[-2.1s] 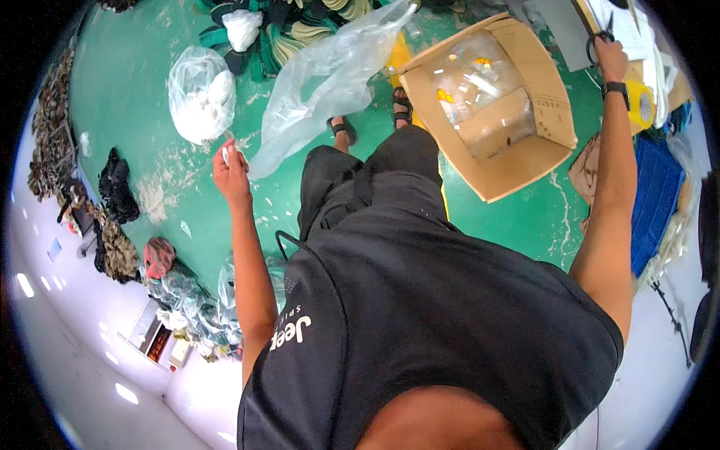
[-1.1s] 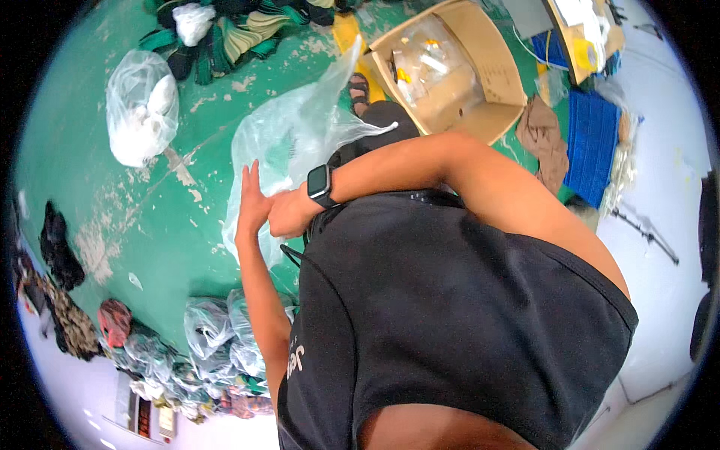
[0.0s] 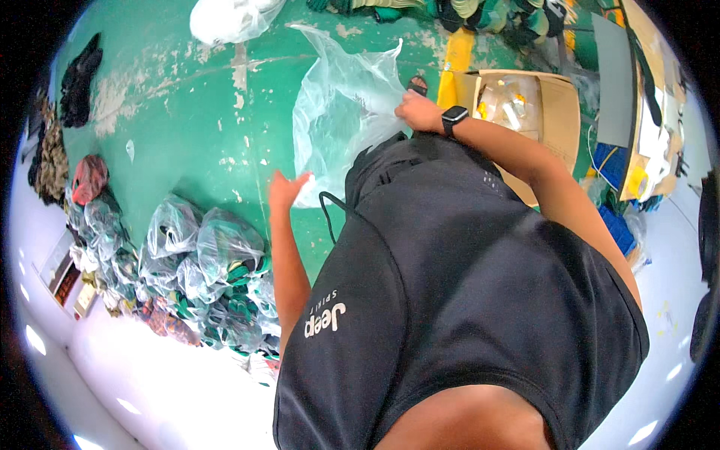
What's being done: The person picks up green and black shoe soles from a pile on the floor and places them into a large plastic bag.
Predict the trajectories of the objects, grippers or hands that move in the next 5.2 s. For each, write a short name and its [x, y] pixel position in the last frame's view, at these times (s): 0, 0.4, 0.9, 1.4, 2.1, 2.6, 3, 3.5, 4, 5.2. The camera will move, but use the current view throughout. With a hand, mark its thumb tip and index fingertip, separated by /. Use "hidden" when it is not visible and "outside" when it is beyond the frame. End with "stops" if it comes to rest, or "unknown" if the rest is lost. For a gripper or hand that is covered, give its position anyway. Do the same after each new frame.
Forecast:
large translucent plastic bag: [341, 112] [355, 90] [298, 52] [295, 12] outside outside outside [333, 10] [339, 44] [355, 41]
bundle of green and black soles: hidden hidden hidden outside outside outside outside outside [363, 40] hidden
left hand: [306, 174]/[279, 172] [325, 182]/[323, 182] [225, 91]/[230, 91] [276, 60]/[274, 62] [308, 35]/[307, 35] [325, 26]/[328, 29] [338, 22]/[345, 30] [367, 42]/[362, 39] [375, 62]/[377, 59] [352, 100]/[346, 104]
right hand: [408, 118]/[403, 114] [390, 89]/[393, 88] [307, 11]/[304, 11] outside/[384, 0] outside outside outside [365, 13]/[366, 7] [369, 55]/[371, 50] outside

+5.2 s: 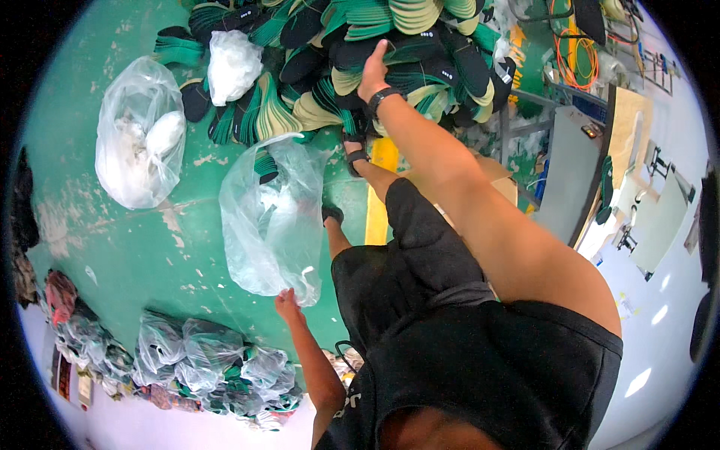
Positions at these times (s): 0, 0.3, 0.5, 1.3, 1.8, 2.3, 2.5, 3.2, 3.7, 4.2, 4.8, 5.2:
large translucent plastic bag: [272, 219] [276, 221] [272, 220] [255, 246] [267, 218] [265, 208] [265, 208] [256, 219] [252, 242] [261, 255] [281, 207] [289, 202]
bundle of green and black soles: [360, 62] [359, 55] [365, 60] [284, 227] [249, 231] hidden hidden hidden hidden hidden hidden hidden
bundle of green and black soles: [422, 65] [422, 65] [422, 65] [422, 65] [422, 65] [414, 72] [437, 71] [322, 191] [280, 233] [256, 255] hidden hidden
left hand: [290, 289]/[285, 289] [285, 289]/[288, 290] [277, 284]/[279, 285] [279, 286]/[278, 278] [283, 276]/[276, 271] [313, 265]/[307, 257] [307, 223]/[290, 213] [275, 209]/[276, 225] [256, 280]/[267, 287] [214, 278]/[217, 283] [297, 279]/[278, 282] [305, 273]/[288, 273]
right hand: [384, 43]/[381, 66] [381, 29]/[376, 45] [389, 41]/[382, 46] [285, 261]/[283, 247] [396, 119]/[414, 119] [424, 51]/[430, 67] [433, 47]/[437, 45] [309, 218]/[320, 178] [279, 261]/[274, 251] [285, 298]/[287, 290] [361, 46]/[418, 48] [365, 49]/[416, 41]

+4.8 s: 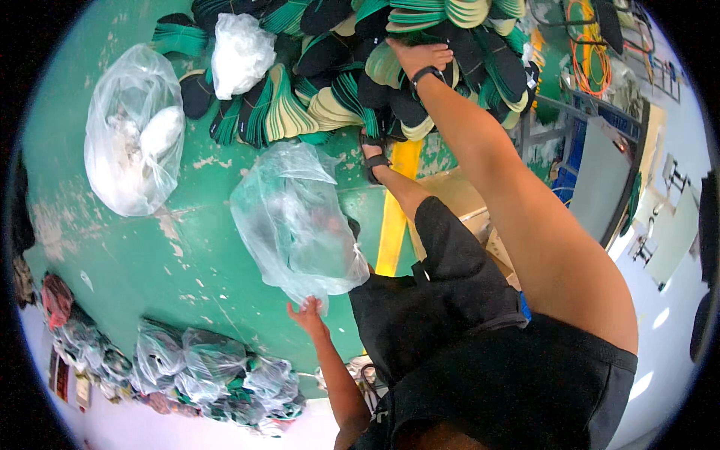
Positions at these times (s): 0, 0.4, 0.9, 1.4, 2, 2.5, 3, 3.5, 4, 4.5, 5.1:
large translucent plastic bag: [295, 219] [303, 214] [297, 221] [293, 224] [284, 253] [285, 253] [299, 226] [294, 228] [279, 258] [264, 262] [286, 221]
bundle of green and black soles: [399, 65] [410, 65] [429, 70] [436, 78] [352, 177] [276, 246] [276, 246] [276, 246] hidden hidden hidden
bundle of green and black soles: hidden hidden hidden [400, 112] [400, 112] [400, 112] [420, 92] [397, 90] [301, 247] [266, 242] [266, 242]
left hand: [313, 299]/[291, 301] [321, 291]/[301, 291] [310, 303]/[300, 296] [303, 307]/[308, 311] [279, 310]/[282, 299] [256, 313]/[257, 300] [276, 294]/[279, 285] [279, 300]/[280, 290] [275, 308]/[274, 295] [258, 304]/[260, 296] [283, 285]/[279, 280]
right hand: [389, 38]/[451, 44] [391, 42]/[447, 37] [410, 45]/[429, 39] [431, 77]/[455, 56] [361, 206]/[353, 163] [304, 289]/[296, 281] [445, 87]/[436, 101] [402, 104]/[412, 81] [288, 254]/[290, 252] [253, 168]/[255, 157] [373, 58]/[426, 71]

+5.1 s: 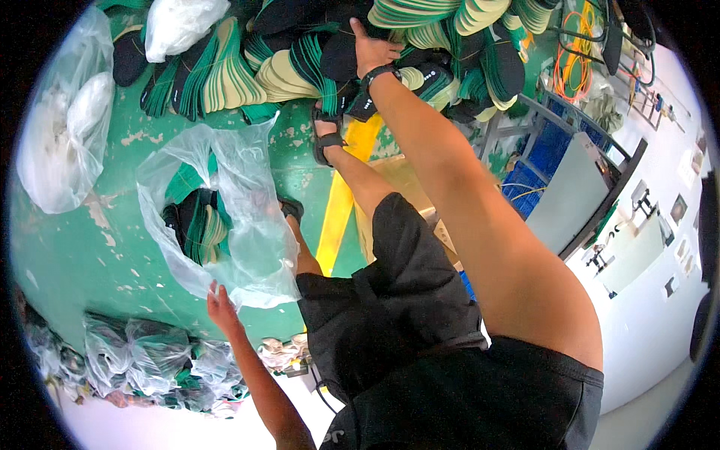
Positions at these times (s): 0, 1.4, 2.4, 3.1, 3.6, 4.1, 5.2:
large translucent plastic bag: [223, 214] [209, 257] [219, 227] [219, 223] [212, 233] [215, 256] [211, 230]
bundle of green and black soles: [354, 54] [257, 248] [205, 228] [205, 228] [205, 228] [205, 228] hidden
bundle of green and black soles: [298, 70] [298, 70] [305, 69] [330, 92] [297, 139] [238, 247] [213, 260]
left hand: [222, 287]/[217, 280] [194, 327]/[194, 313] [206, 314]/[195, 309] [185, 310]/[184, 302] [205, 330]/[200, 323] [187, 324]/[186, 306] [179, 319]/[165, 315]
right hand: [352, 22]/[410, 48] [251, 271]/[245, 229] [298, 98]/[325, 61] [322, 98]/[362, 63] [302, 160]/[326, 134] [267, 247]/[249, 216] [357, 106]/[396, 101]

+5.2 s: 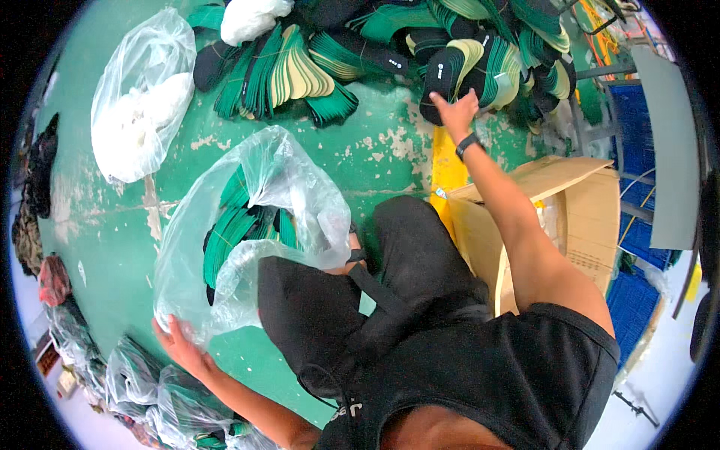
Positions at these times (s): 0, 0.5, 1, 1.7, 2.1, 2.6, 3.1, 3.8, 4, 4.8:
large translucent plastic bag: [253, 231] [243, 256] [234, 288] [225, 257] [268, 218] [275, 221] stops
bundle of green and black soles: [450, 77] [431, 65] [274, 202] [228, 268] hidden hidden hidden hidden hidden hidden
left hand: [169, 320]/[159, 313] [253, 279]/[236, 249] [295, 325]/[290, 305] [227, 321]/[223, 316] [250, 377]/[222, 354] unknown
right hand: [431, 94]/[471, 85] [409, 82]/[443, 77] [315, 204]/[285, 173] [255, 204]/[259, 204] [337, 131]/[345, 125] [492, 108]/[487, 57] [558, 192]/[537, 96] [643, 278]/[639, 161] [633, 320]/[643, 215] [658, 375]/[677, 265]

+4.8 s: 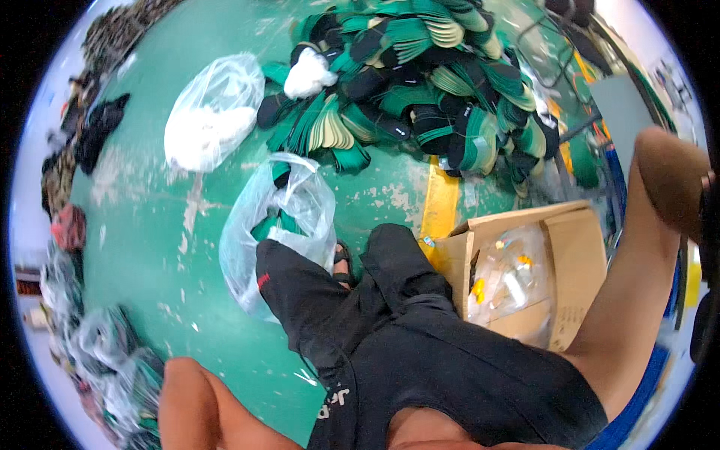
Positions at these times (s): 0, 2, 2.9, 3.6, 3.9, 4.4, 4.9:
large translucent plastic bag: [278, 225] [278, 225] [278, 225] [299, 219] [296, 229] [290, 222] [291, 217]
bundle of green and black soles: [377, 124] [377, 124] [391, 134] [401, 160] [312, 185] [276, 245] [276, 245]
right hand: [436, 110]/[438, 92] [409, 131]/[418, 131] [393, 138]/[398, 140] [398, 170]/[414, 141] [327, 197]/[319, 161] [275, 231]/[257, 210] [336, 112]/[372, 108]

